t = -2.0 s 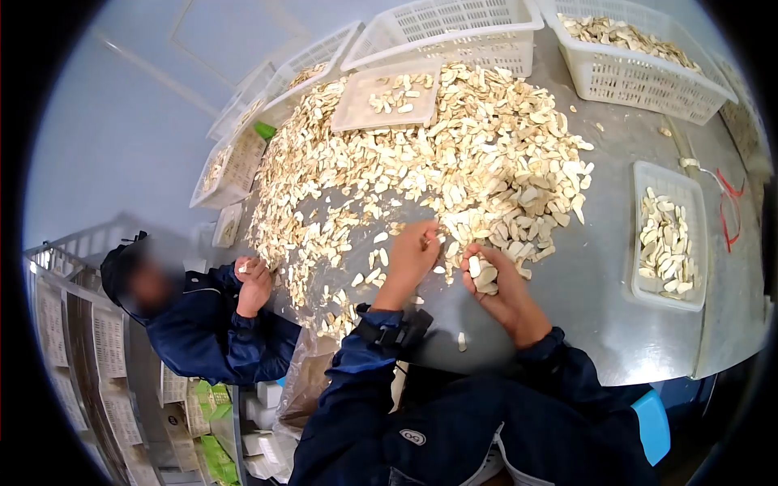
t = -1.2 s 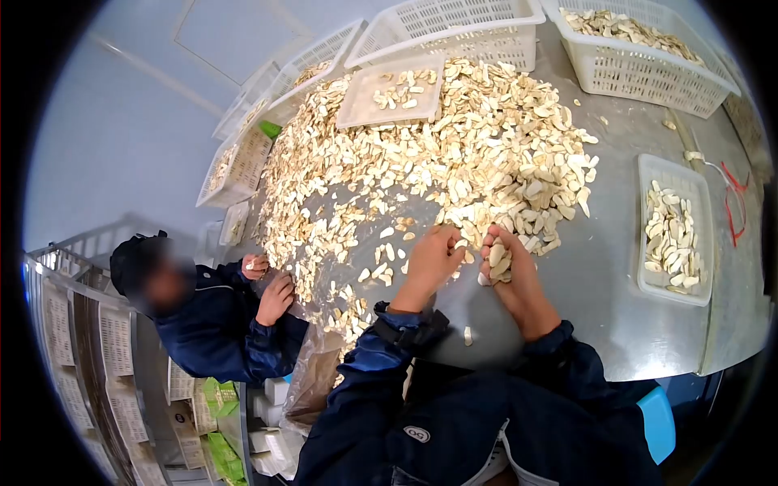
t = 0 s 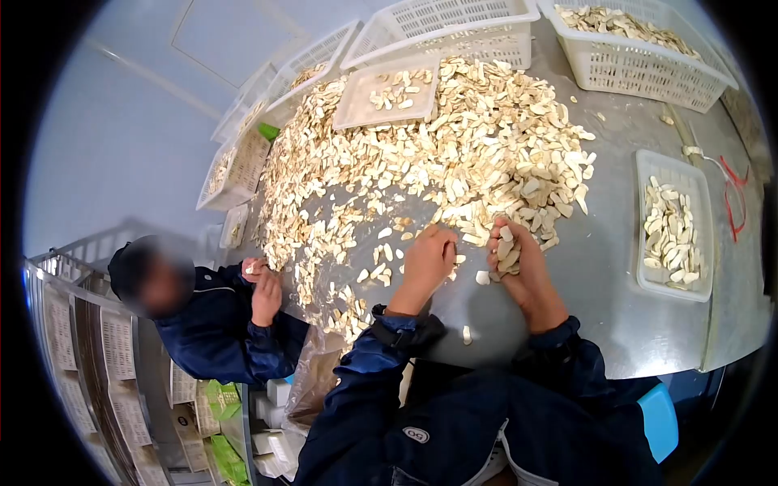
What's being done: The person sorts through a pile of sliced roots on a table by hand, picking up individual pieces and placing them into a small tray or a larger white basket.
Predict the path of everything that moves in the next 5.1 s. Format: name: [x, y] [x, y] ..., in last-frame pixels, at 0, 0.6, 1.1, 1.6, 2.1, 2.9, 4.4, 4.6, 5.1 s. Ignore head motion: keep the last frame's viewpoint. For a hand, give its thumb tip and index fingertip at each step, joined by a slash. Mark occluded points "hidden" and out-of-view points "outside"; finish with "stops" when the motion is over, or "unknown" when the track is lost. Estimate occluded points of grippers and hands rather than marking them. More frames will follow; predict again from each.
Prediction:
handful of pale root slices: [507, 252] [511, 250] [503, 256] [500, 257] [488, 263] [527, 245] [497, 264] [501, 257] [508, 253]
left hand: [453, 244]/[455, 236] [447, 247]/[447, 237] [434, 244]/[431, 230] [451, 252]/[452, 244] [451, 252]/[450, 245] [469, 305]/[465, 291] [405, 250]/[402, 242] [408, 270]/[406, 263] [369, 274]/[364, 261]
right hand: [510, 222]/[498, 224] [512, 221]/[502, 222] [501, 228]/[491, 229] [500, 232]/[489, 229] [488, 238]/[476, 237] [529, 215]/[519, 210] [493, 238]/[482, 236] [500, 232]/[488, 231] [510, 227]/[498, 224]

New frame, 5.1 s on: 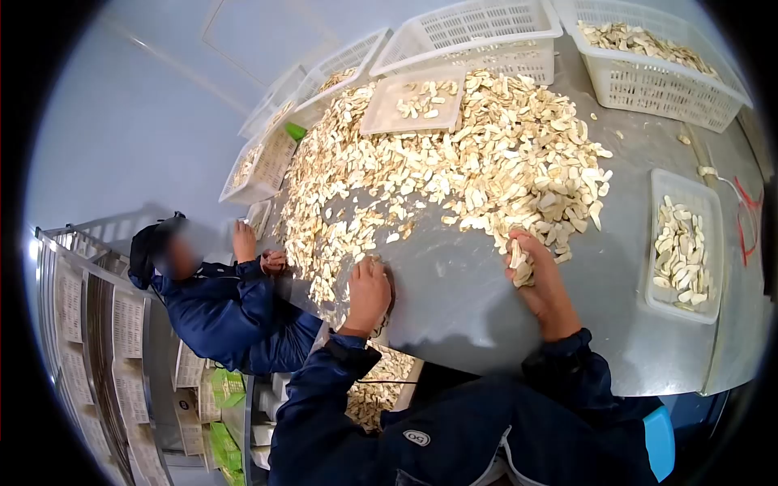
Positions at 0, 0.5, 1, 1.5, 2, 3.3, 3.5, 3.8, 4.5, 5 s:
left hand: [386, 276]/[382, 262] [482, 222]/[479, 203] [455, 259]/[454, 248] [441, 265]/[444, 257] [440, 255]/[437, 254] [467, 264]/[464, 253] [456, 262]/[455, 253] [463, 266]/[463, 257] [437, 266]/[436, 262] [431, 282]/[433, 272]

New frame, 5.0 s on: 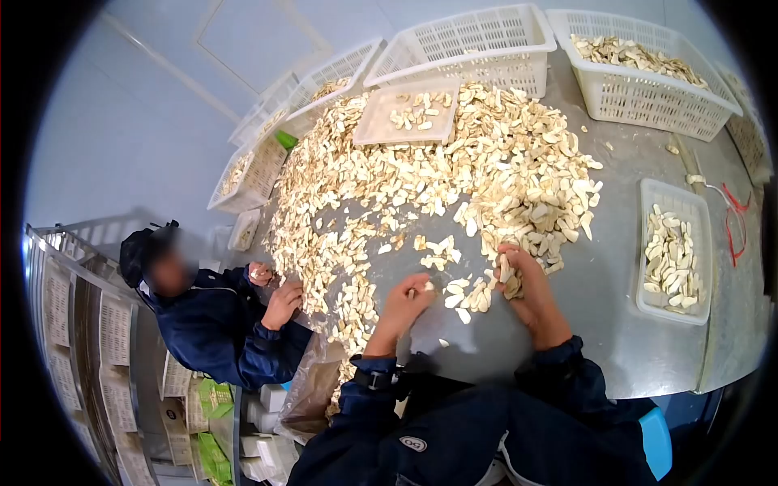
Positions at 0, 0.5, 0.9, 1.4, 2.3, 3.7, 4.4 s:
handful of pale root slices: [509, 277] [506, 279] [497, 286] [488, 292] hidden hidden hidden
left hand: [425, 292]/[427, 282] [416, 283]/[418, 275] [433, 278]/[439, 271] [461, 260]/[484, 266] [386, 288]/[395, 283] [435, 270]/[434, 268] [423, 279]/[422, 268]
right hand: [511, 253]/[501, 249] [507, 255]/[497, 251] [500, 262]/[486, 262] [498, 269]/[480, 268] [701, 215]/[704, 204] [463, 286]/[456, 285] [499, 260]/[490, 256]

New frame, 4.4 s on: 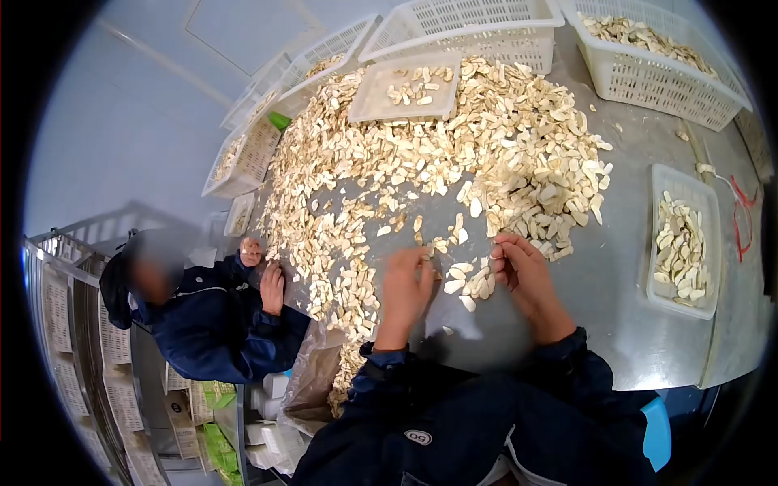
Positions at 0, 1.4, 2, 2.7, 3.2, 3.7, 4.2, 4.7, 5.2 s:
narrow pale root slice: hidden hidden [478, 279] [472, 289] [473, 289] [465, 271] [471, 273] [468, 274] [461, 276]
small metal cutting tool: [507, 262] [505, 269] [515, 268] [506, 276] [502, 273] [483, 268] [485, 269] [485, 268] hidden
left hand: [426, 264]/[424, 252] [457, 269]/[452, 258] [479, 284]/[475, 275] [467, 293]/[470, 284] [470, 294]/[470, 284] [463, 280]/[460, 266] [470, 285]/[468, 265] [468, 281]/[464, 264] [454, 272]/[454, 263]
right hand: [507, 244]/[497, 240] [501, 249]/[488, 248] [510, 243]/[502, 240] [501, 250]/[491, 249] [498, 253]/[488, 251] [477, 271]/[474, 267] [478, 273]/[472, 267] [478, 271]/[473, 268] [480, 266]/[472, 268]

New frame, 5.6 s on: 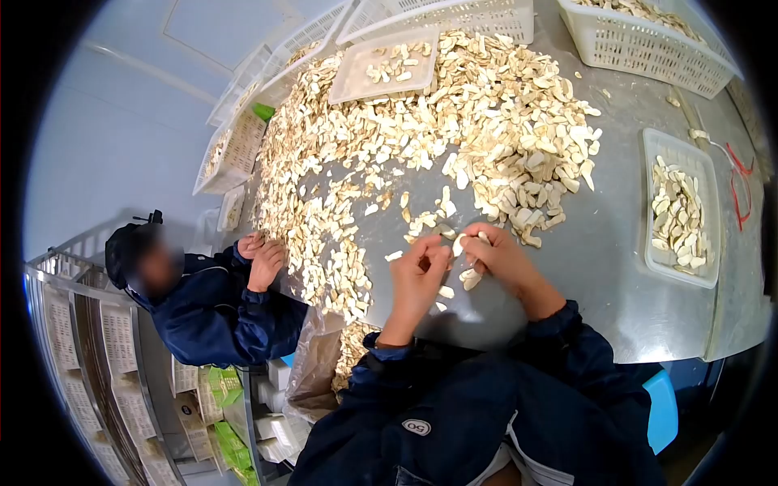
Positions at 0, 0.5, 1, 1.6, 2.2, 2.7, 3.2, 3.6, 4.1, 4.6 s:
broad pale root slice: [470, 278] [470, 278] [464, 275] [446, 255] [446, 250] [450, 252] [448, 255] [439, 288] [414, 218] hidden
small metal cutting tool: hidden hidden hidden [470, 250] [473, 246] [475, 240] [474, 249] [468, 271] hidden hidden
left hand: [444, 249]/[442, 241] [468, 289]/[463, 271] [469, 279]/[465, 263] [447, 255]/[441, 240] [452, 259]/[444, 237] [441, 252]/[439, 237] [426, 246]/[426, 235] [428, 267]/[431, 255] [418, 223]/[425, 204] [424, 234]/[430, 226]
right hand: [467, 240]/[460, 244] [505, 204]/[499, 208] [489, 220]/[483, 218] [461, 257]/[460, 253] [463, 252]/[463, 252] [465, 243]/[464, 243] [463, 256]/[464, 255] [453, 284]/[456, 280] [468, 248]/[465, 252] [503, 206]/[496, 210]

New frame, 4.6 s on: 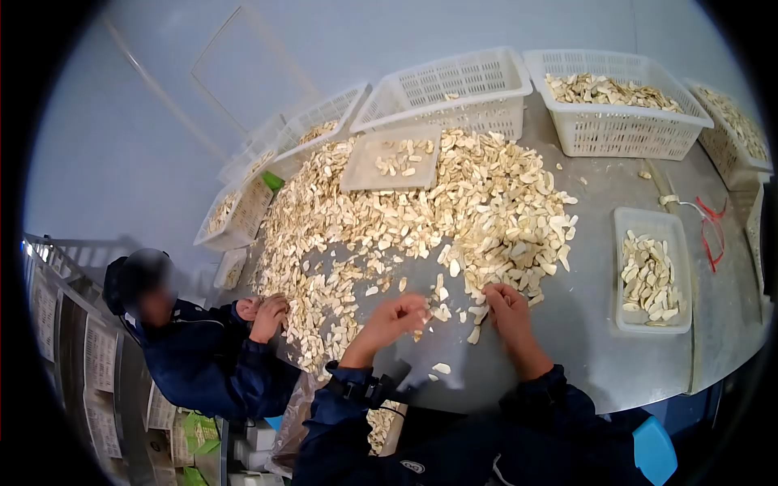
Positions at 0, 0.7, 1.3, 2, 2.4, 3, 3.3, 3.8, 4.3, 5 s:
left hand: [422, 314]/[427, 307] [470, 318]/[476, 307] [459, 265]/[462, 258] [466, 145]/[471, 135] [468, 144]/[471, 141] [489, 169]/[490, 164] [434, 140]/[436, 132] [485, 174]/[492, 169] [494, 182]/[495, 181] [530, 231]/[536, 224]
right hand: [489, 290]/[483, 294] [513, 278]/[506, 278] [492, 290]/[479, 294] [525, 282]/[513, 278] [527, 281]/[519, 275] [528, 279]/[520, 275] [530, 279]/[522, 277] [526, 281]/[518, 275] [531, 277]/[521, 272] [541, 272]/[529, 276]

